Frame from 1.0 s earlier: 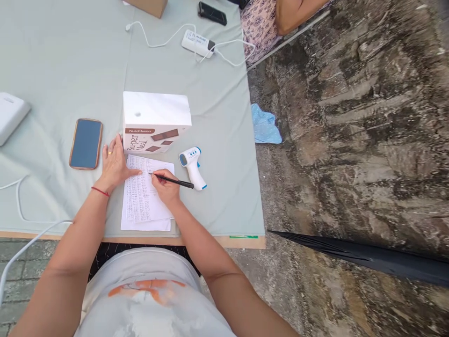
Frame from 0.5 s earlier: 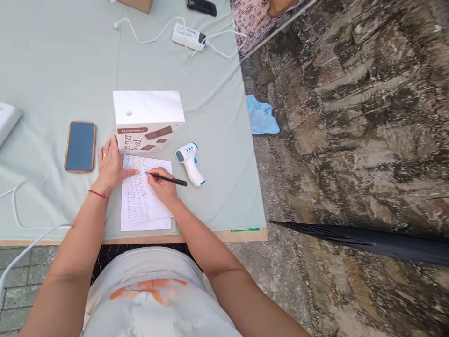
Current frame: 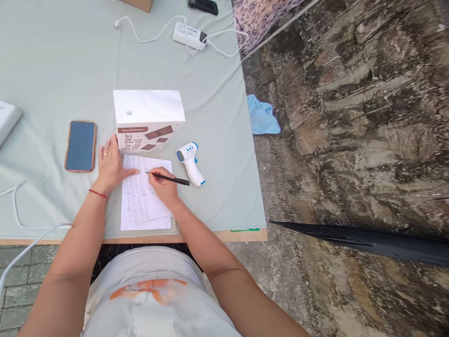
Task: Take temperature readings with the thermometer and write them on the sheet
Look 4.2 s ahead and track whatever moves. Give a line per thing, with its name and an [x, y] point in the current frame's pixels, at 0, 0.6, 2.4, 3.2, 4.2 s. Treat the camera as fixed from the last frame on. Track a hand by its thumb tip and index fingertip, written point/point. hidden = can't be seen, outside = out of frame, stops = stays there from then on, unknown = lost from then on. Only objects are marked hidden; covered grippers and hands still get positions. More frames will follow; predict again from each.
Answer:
black pen: [168, 178] [168, 178] [155, 189] [154, 193] [154, 193]
white and blue infrared thermometer: [190, 164] [190, 164] [190, 164] [176, 156] [150, 155]
white Super Meal box: [148, 122] [148, 122] [145, 118] [134, 113] [137, 116]
left hand: [139, 173]/[118, 133] [140, 174]/[118, 133] [130, 145]/[113, 124] [121, 143]/[118, 131] [118, 145]/[120, 127]
right hand: [149, 175]/[148, 176] [150, 175]/[149, 176] [162, 177]/[148, 171] [168, 165]/[166, 163] [143, 162]/[144, 164]

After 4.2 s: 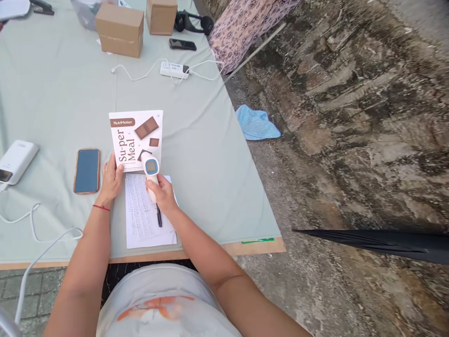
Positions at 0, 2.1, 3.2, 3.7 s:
black pen: [158, 212] [156, 204] [172, 195] [173, 195]
white and blue infrared thermometer: [151, 173] [188, 179] stops
white Super Meal box: [137, 140] [154, 149] stops
left hand: [123, 166]/[123, 150] [137, 177]/[126, 157] [144, 192]/[124, 156] [144, 192]/[125, 157]
right hand: [145, 180]/[147, 181] [158, 198]/[155, 188] [155, 192]/[153, 193] [155, 193]/[154, 194]

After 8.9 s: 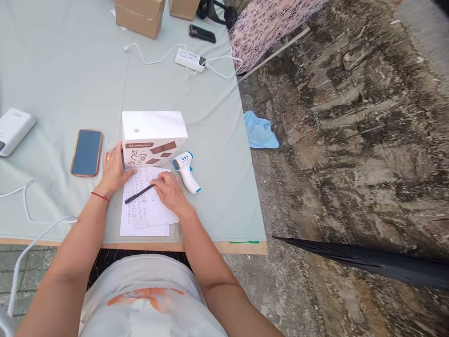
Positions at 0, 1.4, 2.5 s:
black pen: [142, 192] [168, 193] [168, 194]

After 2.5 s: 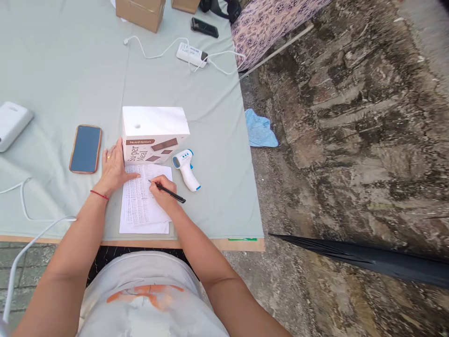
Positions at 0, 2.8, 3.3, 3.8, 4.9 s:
black pen: [168, 191] [153, 192] [153, 192] [156, 197] [168, 186]
white and blue infrared thermometer: [186, 169] [160, 167] [184, 164] [184, 168] [184, 168]
right hand: [152, 185]/[152, 186] [153, 178]/[154, 171] [181, 170]/[188, 165] [152, 188]/[142, 181] [150, 183]/[149, 184]

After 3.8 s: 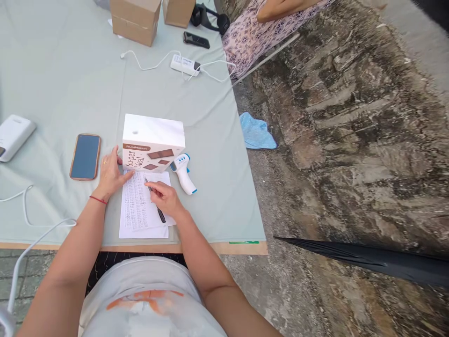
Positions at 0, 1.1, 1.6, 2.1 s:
black pen: [156, 201] [167, 191] stops
left hand: [134, 172]/[123, 149] [140, 185]/[117, 145] stops

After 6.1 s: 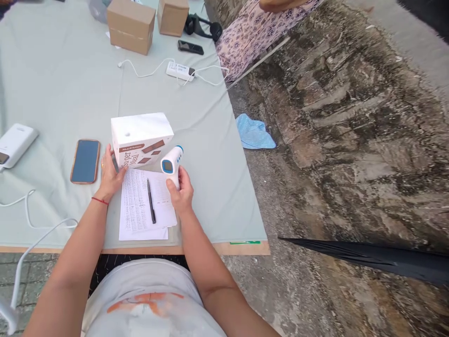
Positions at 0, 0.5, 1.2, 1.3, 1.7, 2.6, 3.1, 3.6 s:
black pen: [151, 201] [151, 201] [159, 195] [163, 195] [168, 197] stops
left hand: [130, 168]/[111, 144] [125, 163]/[117, 144] [131, 169]/[114, 145] [134, 174]/[112, 146] [138, 185]/[108, 147] stops
right hand: [167, 179]/[171, 167] [171, 179]/[174, 172] [157, 186]/[154, 179] [156, 186]/[156, 180] [150, 191]/[149, 191] [150, 195]/[150, 196] stops

